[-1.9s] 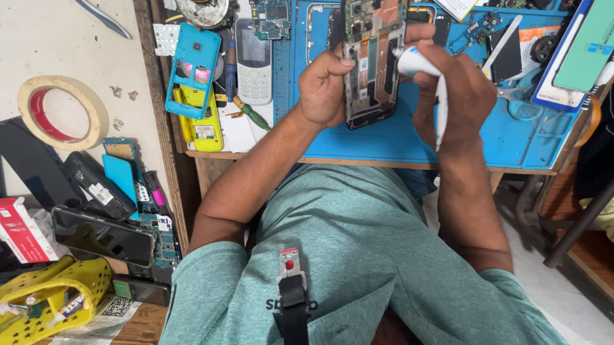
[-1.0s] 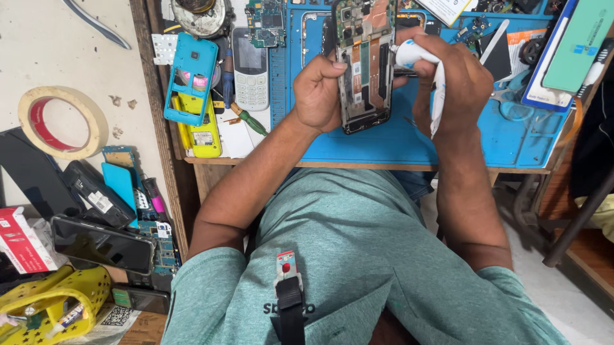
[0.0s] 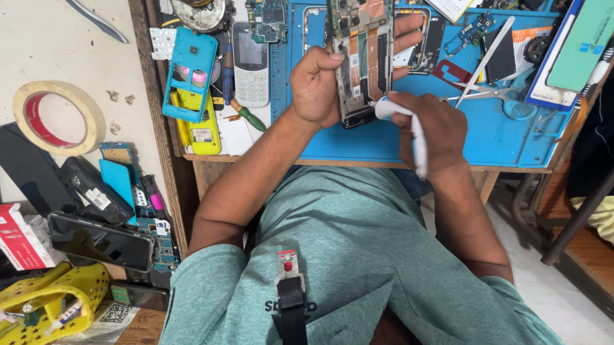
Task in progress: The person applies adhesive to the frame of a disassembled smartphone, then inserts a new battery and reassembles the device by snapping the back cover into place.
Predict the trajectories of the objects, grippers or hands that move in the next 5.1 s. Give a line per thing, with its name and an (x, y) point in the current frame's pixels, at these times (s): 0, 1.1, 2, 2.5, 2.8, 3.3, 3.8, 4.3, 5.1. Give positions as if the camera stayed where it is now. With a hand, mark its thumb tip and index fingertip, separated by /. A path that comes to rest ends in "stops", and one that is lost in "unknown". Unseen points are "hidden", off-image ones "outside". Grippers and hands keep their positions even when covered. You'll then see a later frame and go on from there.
opened smartphone body: (363, 54) (346, 49) (349, 47) (347, 49) (348, 47) (348, 49) (353, 53) (373, 76) (353, 53)
white T-7000 glue tube: (407, 119) (435, 25) (447, 11) (442, 14) (445, 13) (446, 13) (462, 14) (467, 60) (456, 85)
small black glue cap: hidden (495, 63) (459, 50) (454, 51) (455, 51) (453, 52) (435, 49) hidden hidden
silver Vivo battery: (451, 8) (451, 8) (451, 8) (451, 8) (451, 8) (451, 8) (451, 8) (451, 8) outside
left hand: (337, 56)/(388, 8) (307, 39)/(372, 2) (302, 33)/outside (300, 33)/outside (300, 32)/outside (301, 33)/outside (316, 55)/outside (352, 83)/(413, 28) (297, 21)/(383, 3)
right hand: (398, 112)/(396, 97) (480, 61)/(475, 35) (463, 55)/(464, 42) (463, 54)/(463, 43) (462, 55)/(462, 44) (457, 52)/(459, 46) (450, 47)/(451, 45) (424, 84)/(443, 53) (459, 12)/outside

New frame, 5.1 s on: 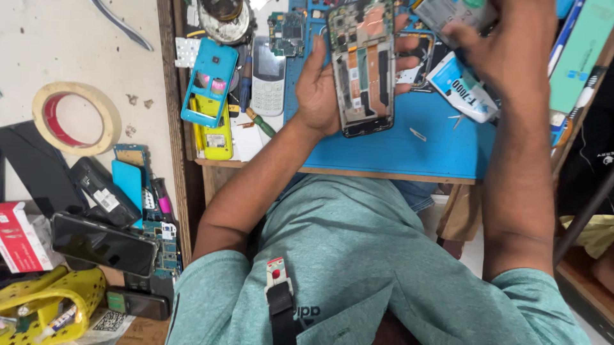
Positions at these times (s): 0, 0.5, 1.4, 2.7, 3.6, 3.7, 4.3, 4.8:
opened smartphone body: (363, 67) (367, 67) (375, 64) (373, 70) (372, 72) (370, 71) (345, 70) (239, 77)
silver Vivo battery: (451, 15) (440, 59) (372, 93) (370, 91) (368, 89) (367, 89) (351, 86) (256, 93)
left hand: (314, 38)/(390, 24) (318, 36)/(389, 24) (344, 54)/(399, 38) (384, 76)/(398, 42) (383, 81)/(393, 53) (382, 81)/(390, 51) (355, 76)/(362, 30) (230, 81)/(246, 26)
right hand: (457, 35)/(482, 6) (456, 67)/(471, 41) (387, 96)/(394, 73) (393, 80)/(405, 57) (392, 80)/(393, 49) (393, 80)/(394, 48) (418, 72)/(420, 47) (446, 105)/(467, 75)

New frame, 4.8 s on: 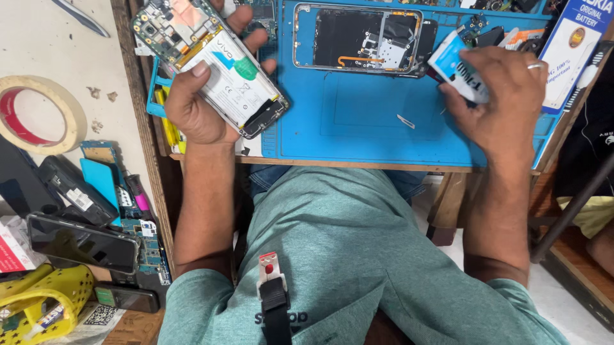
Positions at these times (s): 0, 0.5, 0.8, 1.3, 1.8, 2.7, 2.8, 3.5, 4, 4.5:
opened smartphone body: (211, 62) (244, 67) (243, 71) (325, 67) (328, 52) (312, 49) (314, 50) (328, 63) (346, 64) (336, 63)
silver Vivo battery: (230, 81) (260, 86) (259, 91) (325, 86) (331, 70) (327, 69) (327, 71) (337, 82) (350, 84) (341, 88)
thin blue phone rim frame: (357, 38) (357, 41) (367, 45) (394, 120) (378, 99) (397, 66) (428, 48) (534, 61) (383, 45) (348, 39)
left hand: (201, 68)/(217, 2) (238, 74)/(264, 14) (236, 85)/(263, 15) (343, 97)/(352, 18) (351, 83)/(360, 34) (328, 70)/outside (297, 54)/outside (262, 43)/(344, 14) (295, 50)/(355, 22) (298, 57)/(359, 32)
right hand: (442, 89)/(465, 56) (414, 79)/(411, 74) (441, 67)/(440, 71) (469, 66)/(443, 61) (367, 53)/(366, 36) (362, 97)/(378, 80) (375, 89)/(399, 68) (492, 71)/(509, 57) (363, 74)/(363, 63) (348, 72)/(347, 63)

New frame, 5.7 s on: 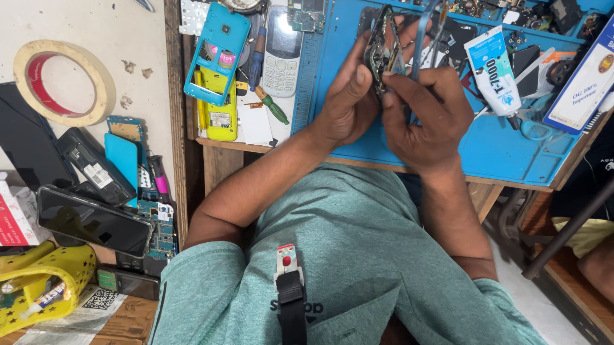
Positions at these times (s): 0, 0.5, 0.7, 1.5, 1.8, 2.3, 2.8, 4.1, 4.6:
opened smartphone body: (381, 59) (382, 62) (375, 59) (321, 59) (299, 61) (351, 77) (373, 83) (385, 98) (416, 95)
silver Vivo battery: hidden (393, 89) (387, 85) (334, 67) (315, 75) (363, 93) (384, 99) (398, 109) (430, 97)
thin blue phone rim frame: (427, 48) (428, 51) (409, 54) (319, 61) (290, 63) (339, 78) (362, 84) (385, 96) (419, 97)
small silver pin tool: (439, 126) (439, 126) (439, 126) (439, 126) (437, 120) (480, 127) (523, 133) hidden hidden
left hand: (359, 71)/(394, 26) (356, 74)/(390, 21) (335, 56)/(392, 18) (269, 46)/(328, 20) (253, 58)/(294, 25) (316, 74)/(346, 28) (339, 84)/(373, 47) (400, 117)/(388, 52) (364, 123)/(376, 65)
right hand: (385, 88)/(390, 75) (369, 95)/(388, 78) (362, 97)/(386, 77) (434, 137)/(448, 125) (435, 129)/(440, 127) (423, 129)/(436, 123) (517, 146)/(528, 128) (375, 153)/(427, 95) (450, 141)/(463, 79)

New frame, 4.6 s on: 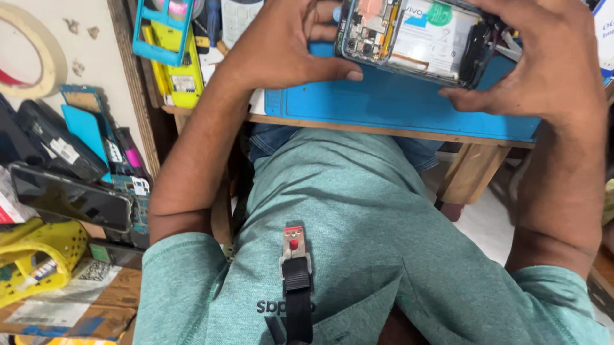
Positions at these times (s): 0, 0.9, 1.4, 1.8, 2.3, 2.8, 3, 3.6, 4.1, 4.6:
opened smartphone body: (414, 36) (381, 60) stops
silver Vivo battery: (432, 38) (396, 63) (391, 65) stops
thin blue phone rim frame: (416, 38) (380, 61) (373, 112) (370, 121) (364, 121) stops
left hand: (352, 77)/outside (322, 91)/(338, 12) (322, 138)/(327, 97) (321, 93)/(322, 73) (329, 90)/(336, 75) (326, 92)/(336, 74) (315, 73)/(320, 64) (317, 65)/(302, 58) (325, 55)/(316, 48) (349, 3)/outside
right hand: (458, 94)/(476, 12) (419, 109)/(435, 29) (414, 119)/(429, 104) (410, 130)/(420, 115) (420, 133)/(436, 103) (450, 31)/outside (456, 27)/outside (453, 16)/outside (449, 4)/outside outside

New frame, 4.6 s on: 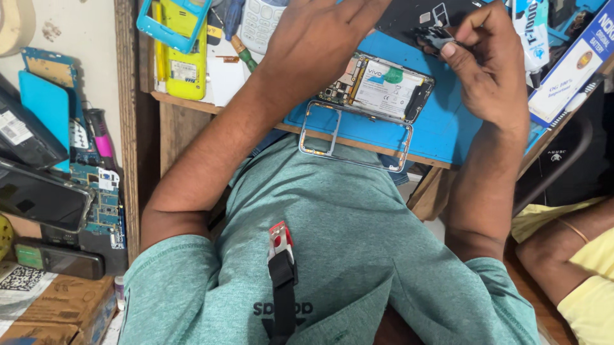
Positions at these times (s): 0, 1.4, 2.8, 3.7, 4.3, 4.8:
black and silver motherboard cover: (436, 40) (412, 57) (406, 55) (423, 52) (422, 61) (384, 76)
left hand: (356, 28)/outside (385, 48)/(386, 35) (244, 135)/(241, 132) (391, 33)/(388, 26) (355, 26)/(363, 23) (313, 51)/(322, 35)
right hand: (443, 44)/(462, 41) (406, 68)/(433, 47) (415, 59)/(437, 46) (426, 60)/(450, 51) (430, 72)/(432, 84) (396, 75)/(412, 55)

